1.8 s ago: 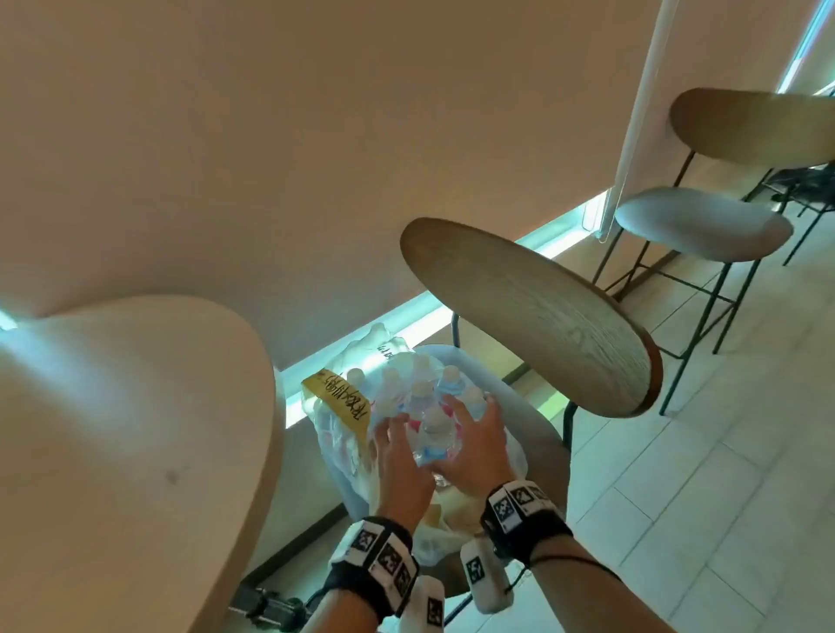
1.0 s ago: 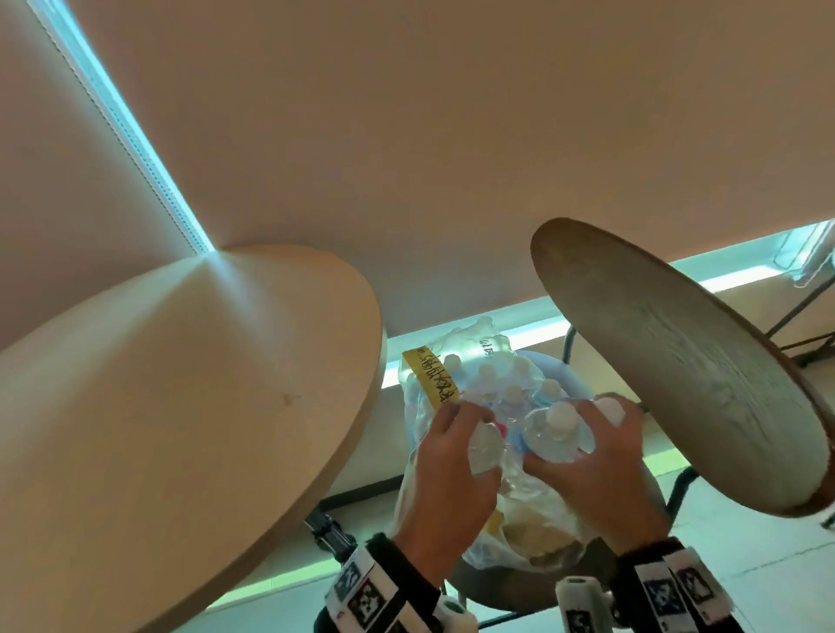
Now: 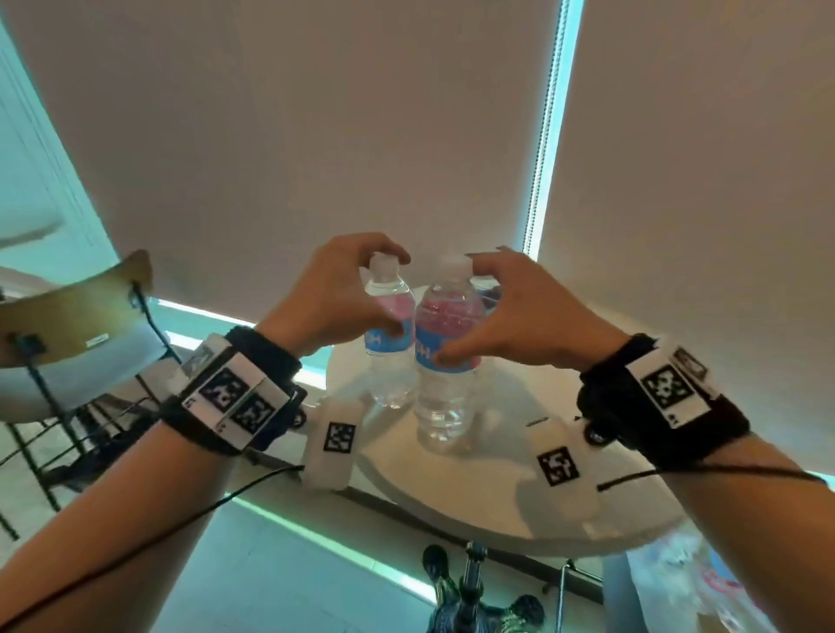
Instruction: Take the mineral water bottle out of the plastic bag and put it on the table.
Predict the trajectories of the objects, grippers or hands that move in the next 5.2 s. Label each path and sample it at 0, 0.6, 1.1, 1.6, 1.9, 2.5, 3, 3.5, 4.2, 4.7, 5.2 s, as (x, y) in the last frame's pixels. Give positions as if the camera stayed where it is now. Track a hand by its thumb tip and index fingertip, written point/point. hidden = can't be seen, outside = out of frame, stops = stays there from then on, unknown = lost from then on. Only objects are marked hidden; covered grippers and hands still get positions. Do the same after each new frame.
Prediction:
water bottle with pink and blue label: (389, 333) (369, 308) (398, 298) stops
water bottle with pink and blue label: (447, 352) (415, 349) (411, 357) stops
water bottle with pink and blue label: (484, 298) (453, 314) (445, 275) stops
water bottle with pink and blue label: hidden hidden hidden hidden hidden (804, 593) (776, 532) (694, 360) (515, 365) (542, 319) (542, 319)
water bottle with pink and blue label: hidden hidden hidden hidden hidden outside (811, 528) (726, 329) (530, 341) (534, 284) (534, 284)
left hand: (407, 338)/(414, 267) (397, 322)/(393, 235) unknown
right hand: (429, 360)/(427, 285) (396, 363)/(413, 309) (534, 364)/(553, 289) outside outside outside unknown

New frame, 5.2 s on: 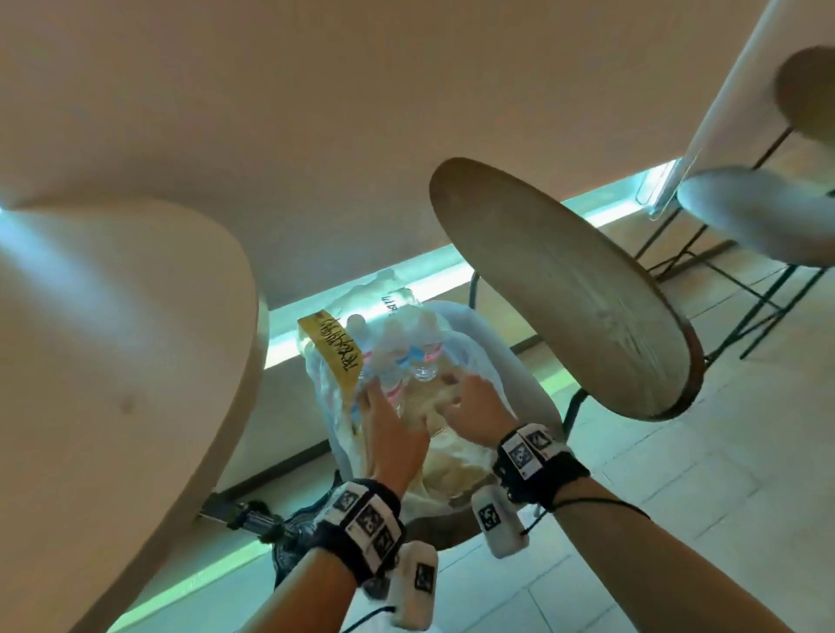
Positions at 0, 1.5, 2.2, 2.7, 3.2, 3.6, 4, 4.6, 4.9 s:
water bottle with pink and blue label: hidden (327, 405) outside outside outside stops
water bottle with pink and blue label: hidden (355, 367) hidden outside hidden hidden hidden hidden hidden
water bottle with pink and blue label: hidden hidden hidden hidden hidden (350, 411) (348, 400) (362, 404) (390, 415)
water bottle with pink and blue label: hidden hidden hidden hidden hidden (391, 360) (392, 355) (407, 392) (436, 399)
left hand: (425, 409)/(391, 371) (365, 422)/(319, 369) outside outside (268, 516)/(249, 419) (416, 421)/(407, 416) (379, 390)/(328, 402) (390, 404)/(351, 388) (417, 428)/(384, 393)
right hand: (437, 406)/(436, 384) (357, 397)/(373, 323) outside outside (317, 268)/(297, 266) (421, 391)/(417, 392) (374, 368)/(397, 362) (399, 413)/(402, 378) (419, 420)/(423, 375)

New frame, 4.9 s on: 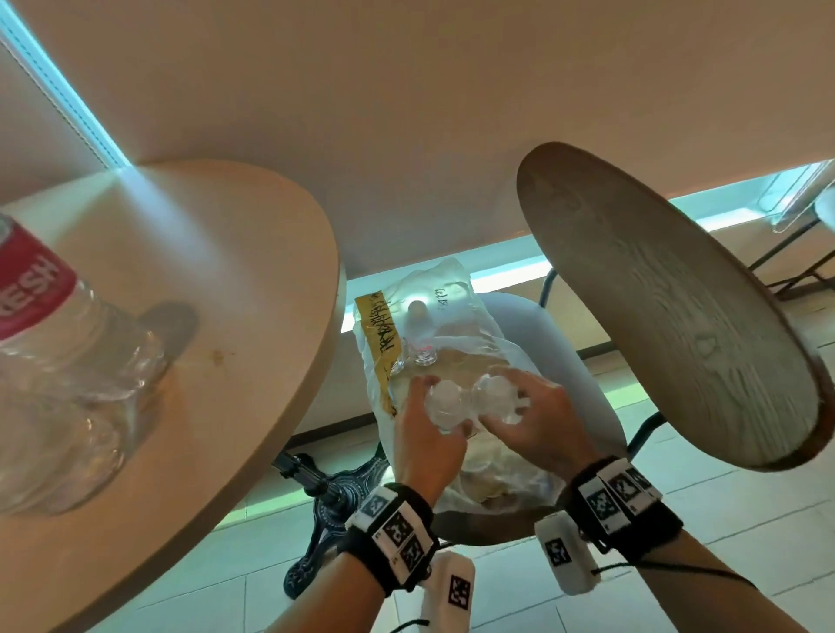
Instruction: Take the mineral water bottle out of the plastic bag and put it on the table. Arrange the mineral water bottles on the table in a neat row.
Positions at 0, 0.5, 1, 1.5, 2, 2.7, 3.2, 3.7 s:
water bottle with pink and blue label: (447, 406) (282, 354) outside (1, 268) (45, 295) stops
water bottle with pink and blue label: (497, 398) (447, 240) (132, 207) (111, 188) (131, 194) stops
water bottle with pink and blue label: (419, 334) (419, 334) (419, 334) (419, 334) (419, 334) (416, 331) (403, 324) (451, 325)
left hand: (473, 423)/(445, 382) (431, 397)/(298, 220) (80, 293)/outside (111, 291)/outside (300, 510)/(248, 420) (422, 357)/(400, 355) (405, 343)/(390, 350) (447, 357)/(435, 361)
right hand: (477, 416)/(486, 371) (411, 249)/(426, 100) (56, 175)/(44, 87) (46, 190)/(31, 111) (373, 261)/(380, 253) (415, 346)/(436, 291) (409, 336)/(410, 289) (442, 339)/(440, 321)

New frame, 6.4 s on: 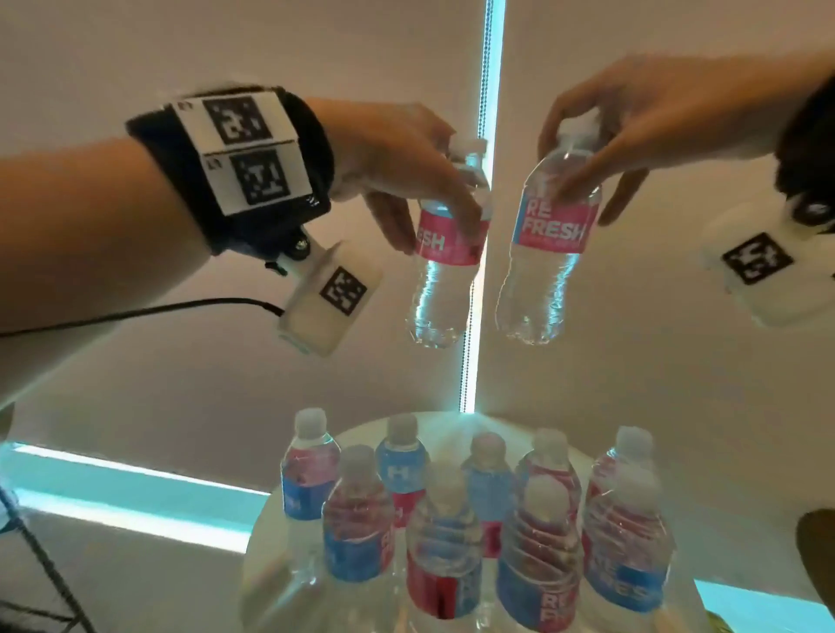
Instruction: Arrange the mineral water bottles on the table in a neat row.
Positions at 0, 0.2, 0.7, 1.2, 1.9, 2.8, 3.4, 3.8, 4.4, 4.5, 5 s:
water bottle with pink and blue label: (549, 467) (549, 467) (549, 467) (549, 467) (549, 467) (565, 491) (517, 392) (485, 379) (483, 386) (483, 385) (475, 396)
water bottle with pink and blue label: (620, 463) (620, 463) (620, 463) (620, 463) (620, 463) (631, 464) (562, 392) (524, 394) (517, 392) stops
water bottle with pink and blue label: (447, 245) (401, 307) (401, 368) (402, 379) (412, 390) stops
water bottle with pink and blue label: (548, 238) (474, 304) (441, 376) (443, 384) stops
left hand: (476, 245)/(469, 204) (422, 313)/(427, 271) (410, 370)/(406, 357) (413, 380)/(413, 367) (422, 308)/(418, 278) (571, 505)/(602, 485) (517, 365)/(533, 352) (489, 351)/(498, 340) (483, 362)/(495, 352) (483, 363)/(495, 352) (479, 331)/(489, 309)
right hand: (561, 188)/(550, 163) (473, 286)/(469, 255) (437, 366)/(433, 340) (440, 372)/(434, 349) (493, 314)/(495, 295) (644, 522)/(588, 446) (566, 386)/(547, 351) (524, 382)/(513, 354) (515, 384)/(508, 357) (516, 384)/(508, 358) (518, 373)/(512, 331)

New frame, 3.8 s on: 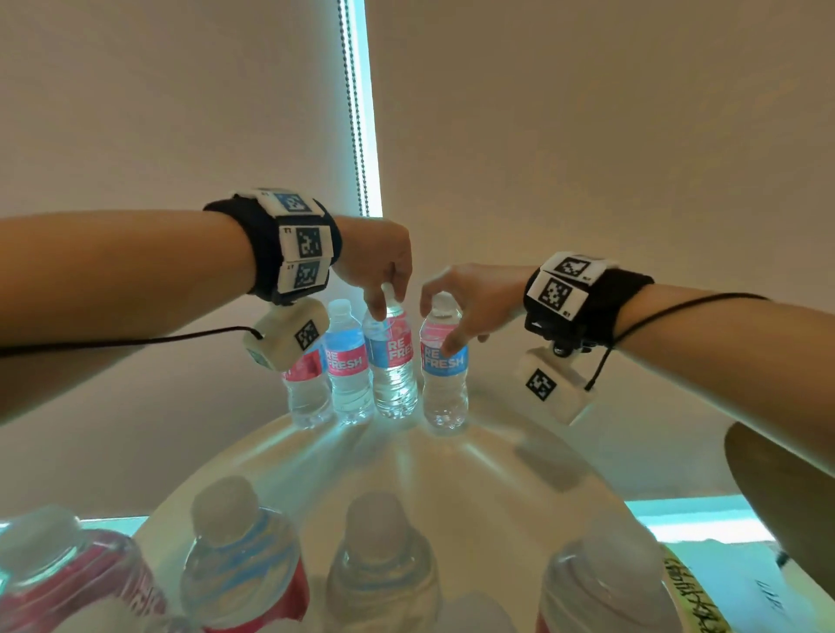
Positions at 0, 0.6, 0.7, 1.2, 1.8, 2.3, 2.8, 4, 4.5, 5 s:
water bottle with pink and blue label: (72, 574) (72, 574) (72, 574) (72, 574) (72, 574) (92, 601) (255, 415) (276, 401) (281, 413) (281, 413)
water bottle with pink and blue label: (244, 561) (244, 561) (244, 561) (244, 561) (244, 561) (266, 563) (341, 410) (340, 393) stops
water bottle with pink and blue label: (381, 568) (381, 568) (381, 568) (381, 568) (381, 568) (381, 568) (381, 568) (381, 568) (381, 568) (383, 628)
water bottle with pink and blue label: (391, 355) (393, 360) (393, 360) (377, 385) stops
water bottle with pink and blue label: (607, 581) (607, 581) (607, 581) (607, 581) (607, 581) (607, 581) (607, 581) (607, 581) (607, 581) outside
water bottle with pink and blue label: (445, 363) (436, 357) (435, 356) (413, 365) stops
left hand: (392, 317)/(405, 299) (390, 329)/(406, 313) (390, 330)/(406, 313) (370, 294)/(383, 258) (49, 456)/(85, 428) (70, 537)/(113, 506) (243, 353)/(261, 340) (290, 344)/(306, 314) unknown
right hand: (443, 349)/(426, 313) (433, 351)/(422, 317) (434, 352)/(423, 318) (434, 338)/(423, 282) (199, 493)/(146, 437) (241, 498)/(218, 479) (328, 355)/(315, 344) (332, 341)/(313, 312) (529, 324)/(473, 312) (612, 632)/(541, 551)

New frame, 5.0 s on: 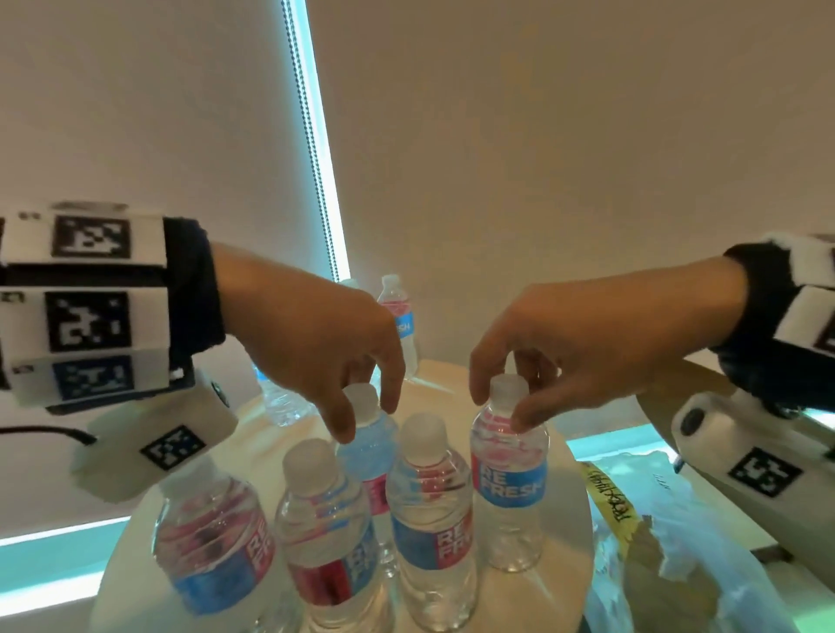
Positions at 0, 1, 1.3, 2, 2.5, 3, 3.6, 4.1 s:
water bottle with pink and blue label: (219, 548) (219, 548) (219, 548) (219, 548) (219, 548) (224, 563) (246, 398) (268, 385)
water bottle with pink and blue label: (329, 542) (329, 542) (329, 542) (329, 542) (329, 542) (334, 553) (323, 383) (315, 381)
water bottle with pink and blue label: (370, 457) (357, 342) (358, 344) (336, 349) stops
water bottle with pink and blue label: (509, 470) (403, 341) (403, 344) (401, 353) stops
left hand: (363, 436)/(393, 410) (358, 308)/(376, 294) (356, 313)/(375, 301) (341, 304)/(360, 276) (204, 342)/(227, 335) (211, 509)/(235, 465) (235, 347)/(240, 338) (267, 339)/(263, 333)
right hand: (501, 427)/(464, 401) (396, 297)/(380, 290) (394, 303)/(378, 296) (395, 306)/(374, 286) (253, 349)/(241, 349) (301, 526)/(261, 475) (312, 346)/(288, 332) (302, 343)/(288, 333)

